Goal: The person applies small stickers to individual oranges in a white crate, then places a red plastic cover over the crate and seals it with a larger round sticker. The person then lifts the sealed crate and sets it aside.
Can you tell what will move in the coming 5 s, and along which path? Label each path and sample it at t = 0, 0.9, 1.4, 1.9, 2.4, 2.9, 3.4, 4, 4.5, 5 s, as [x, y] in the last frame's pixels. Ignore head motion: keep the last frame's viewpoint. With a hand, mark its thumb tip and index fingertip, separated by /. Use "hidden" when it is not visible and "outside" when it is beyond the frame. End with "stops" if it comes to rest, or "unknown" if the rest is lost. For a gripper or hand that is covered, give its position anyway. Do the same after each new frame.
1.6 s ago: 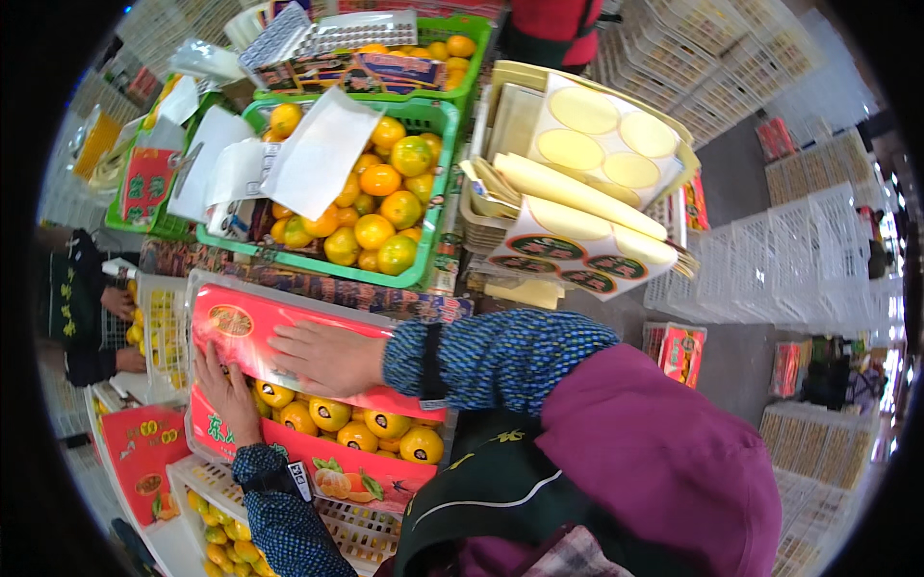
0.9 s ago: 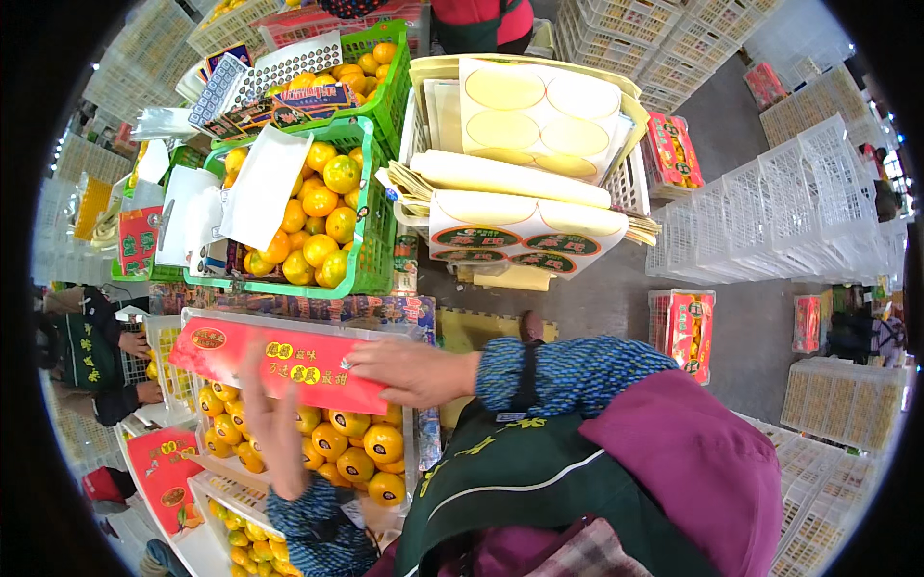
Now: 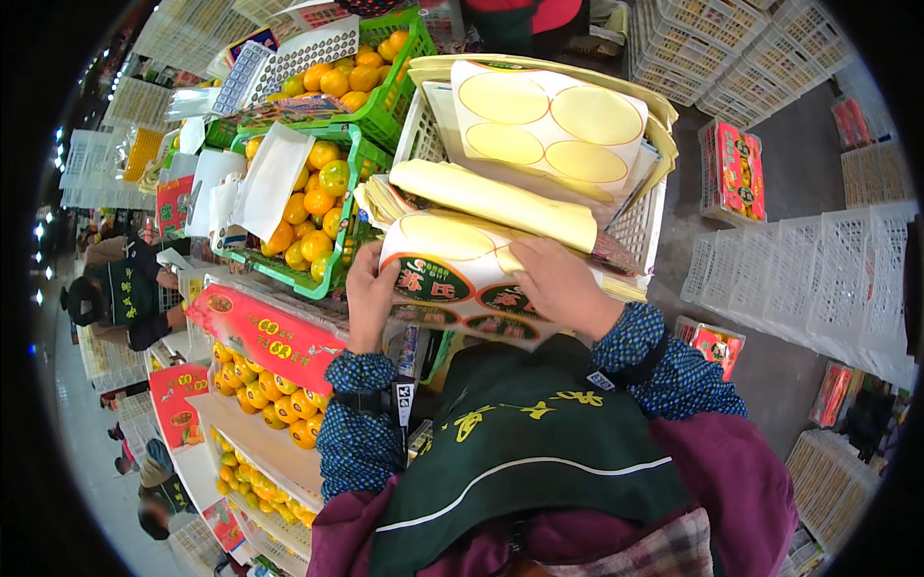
sheet of green oval stickers: [474, 286] [469, 299] [468, 304] [467, 304] [475, 301] [481, 300] [402, 212] stops
green oval sticker: [427, 277] [437, 251] [426, 249] [424, 252] [442, 246] [516, 178] [464, 184] [267, 387] [219, 408] [236, 322]
green oval sticker: [514, 300] [546, 307] [548, 314] [550, 304] [551, 296] [556, 291] [558, 279] stops
left hand: [396, 259]/[393, 243] [395, 276]/[401, 265] [417, 289]/[427, 271] [427, 284]/[429, 251] [421, 291]/[422, 261] [387, 282]/[402, 271] [357, 319]/[343, 290] [291, 415]/[274, 373] [248, 457]/[224, 423] [264, 388]/[242, 384]
right hand: [518, 275]/[518, 252] [477, 261]/[470, 232] [440, 275]/[450, 250] [428, 264]/[440, 253] [463, 232]/[470, 240] [563, 170]/[548, 176] [504, 181]/[492, 183] [303, 360]/[278, 322] [239, 364]/[237, 360] [245, 306]/[247, 307]

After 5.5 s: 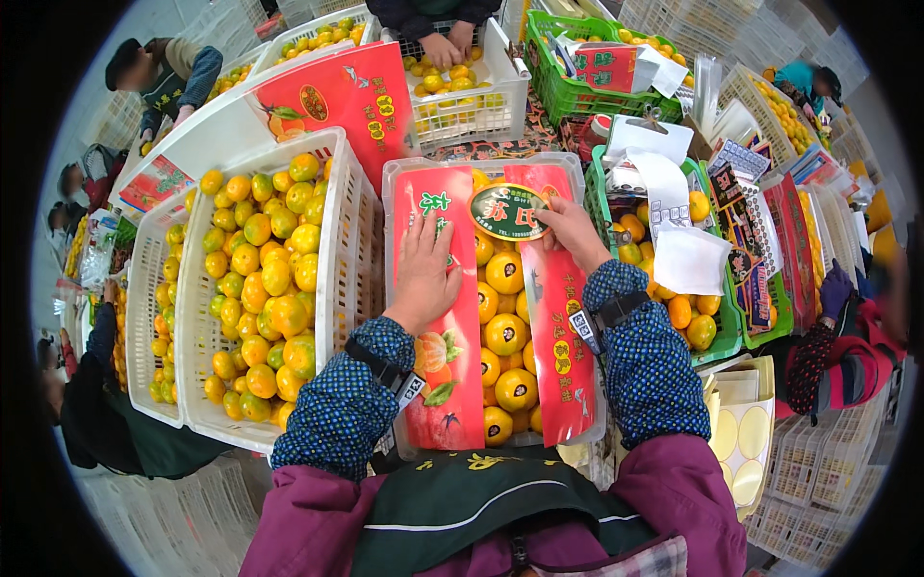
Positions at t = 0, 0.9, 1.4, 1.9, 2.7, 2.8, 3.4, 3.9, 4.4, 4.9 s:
sheet of green oval stickers: [710, 411] [710, 411] [710, 411] [710, 411] [710, 411] [710, 411] [710, 411] [652, 475] [636, 464] [639, 472]
green oval sticker: [510, 212] [492, 205] [496, 205] stops
green oval sticker: [660, 511] [660, 511] [660, 511] [660, 511] [660, 511] [660, 511] [660, 511] [658, 497] [642, 483] [650, 485]
left hand: [455, 267]/[448, 223] [456, 266]/[459, 215] [482, 252]/[488, 204] [489, 226]/[510, 191] [506, 240]/[512, 196] [506, 243]/[515, 197] [526, 256]/[547, 225] [613, 490]/[611, 472] [611, 490]/[616, 488] [615, 528]/[633, 510]
right hand: [535, 211]/[535, 219] [516, 201]/[519, 208] [517, 202]/[518, 207] [532, 209]/[534, 199] [525, 280]/[540, 243] [524, 279]/[541, 242] [565, 391]/[580, 358] [672, 517]/[685, 505] [656, 531]/[668, 520] [654, 536]/[673, 524]

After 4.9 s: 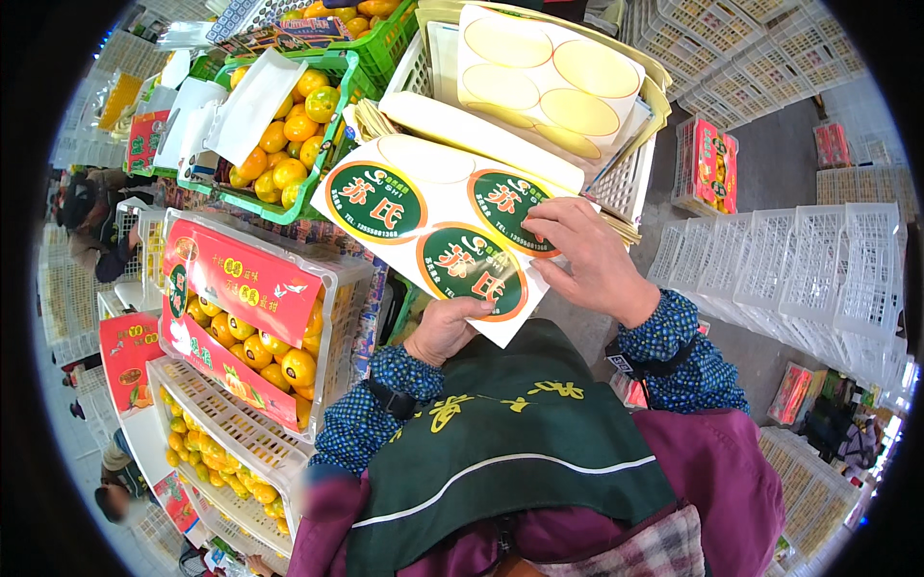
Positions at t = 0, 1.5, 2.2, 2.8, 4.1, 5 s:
sheet of green oval stickers: [450, 231] [464, 218] [461, 219] [459, 227] [446, 212] [446, 212]
green oval sticker: [514, 211] [526, 201] [525, 201] [519, 203] [234, 340] [270, 358]
left hand: [490, 305]/[498, 262] [489, 309]/[501, 269] [494, 313]/[501, 301] [496, 301]/[503, 278] [235, 365]/[244, 320] [231, 420]/[221, 395]
right hand: [542, 259]/[535, 224] [563, 238]/[553, 227] [557, 243]/[558, 229] [562, 214]/[563, 214] [285, 347]/[253, 332] [277, 321]/[283, 319]

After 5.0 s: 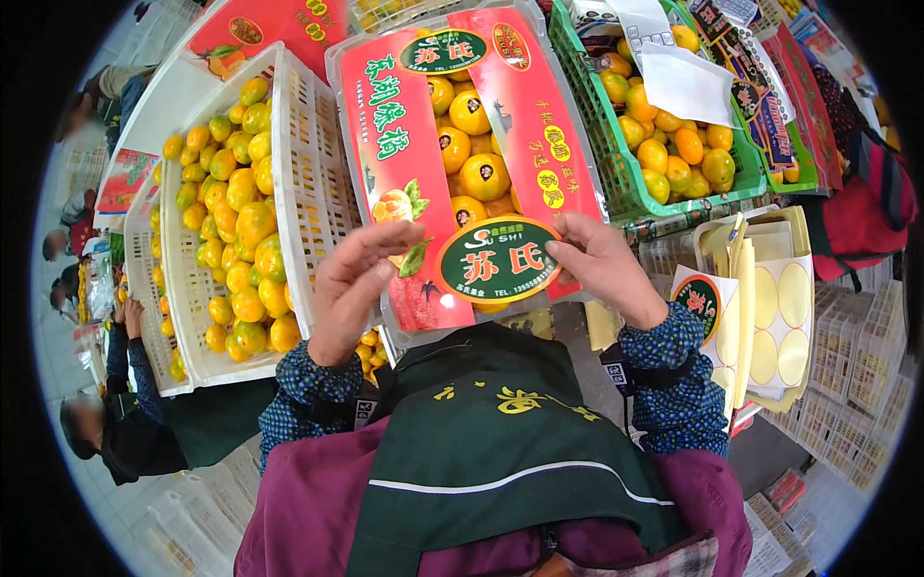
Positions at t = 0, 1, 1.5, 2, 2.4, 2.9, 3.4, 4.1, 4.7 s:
left hand: [391, 265]/[406, 222] [482, 254]/[505, 227] [495, 285]/[531, 243] [520, 281]/[546, 230] [565, 260]/[583, 210] [563, 251]/[586, 205] [550, 99]/[560, 75] [572, 18]/[574, 8] [403, 41]/[402, 31]
right hand: [548, 245]/[547, 246] [536, 241]/[542, 227] [536, 240]/[542, 227] [587, 250]/[590, 239] [603, 265]/[606, 253] [608, 262]/[609, 251] [613, 270]/[611, 263] [595, 281]/[591, 278] [580, 306]/[580, 303]

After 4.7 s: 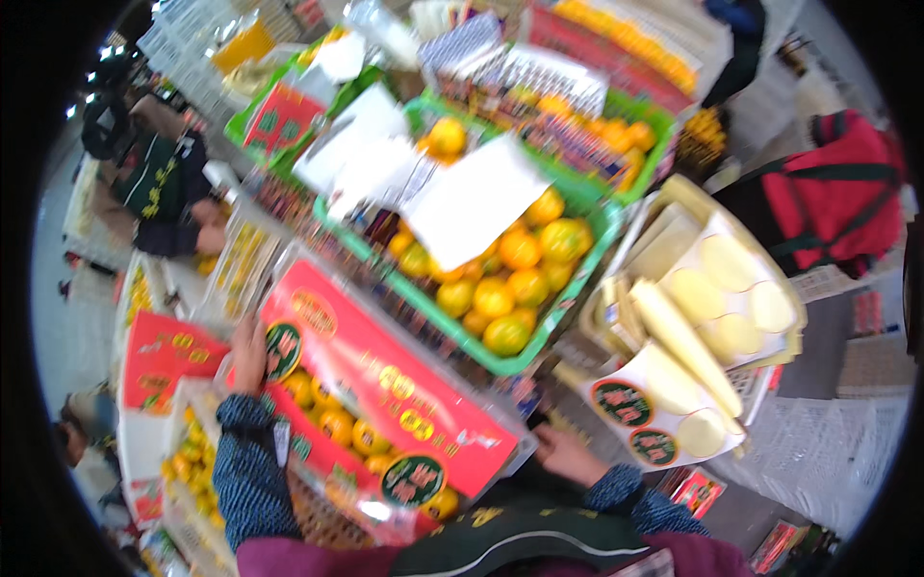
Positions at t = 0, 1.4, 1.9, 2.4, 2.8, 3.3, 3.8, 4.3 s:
crate of oranges with red cover: [361, 411] [371, 409] [394, 423] [495, 477] [576, 512] [689, 559] [715, 566] [709, 565]
left hand: [258, 325]/[253, 312] [299, 330]/[308, 321] [376, 368]/[379, 369] [373, 381]/[372, 383] [437, 408]/[427, 405] [694, 470]/[684, 475] [756, 494]/[749, 489] [753, 503]/[747, 498]
right hand: [532, 446]/[534, 440] [451, 495]/[448, 487] [476, 485]/[479, 482] [599, 498]/[591, 497] [654, 536]/[643, 536] outside outside outside

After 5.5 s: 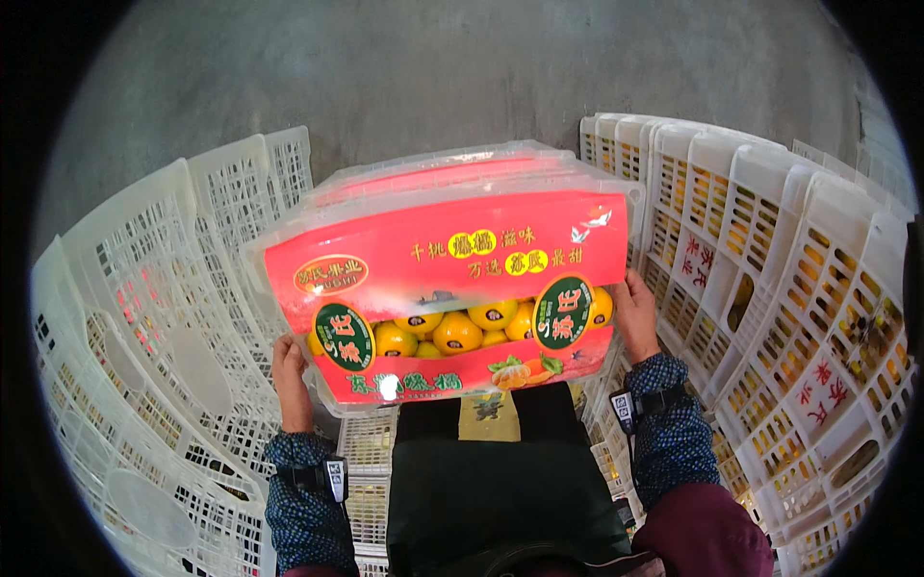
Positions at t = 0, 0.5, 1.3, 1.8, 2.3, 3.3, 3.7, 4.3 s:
crate of oranges with red cover: [455, 306] [450, 303] [448, 305] [431, 304] stops
left hand: [291, 343]/[302, 338] [288, 341]/[301, 336] [300, 338]/[303, 333] [365, 428]/[350, 399] [387, 547]/[392, 535] [415, 536]/[418, 522] [414, 560]/[418, 545] outside
right hand: [614, 277]/[608, 283] [621, 272]/[612, 274] [621, 269]/[611, 271] [609, 288]/[605, 272] outside unknown

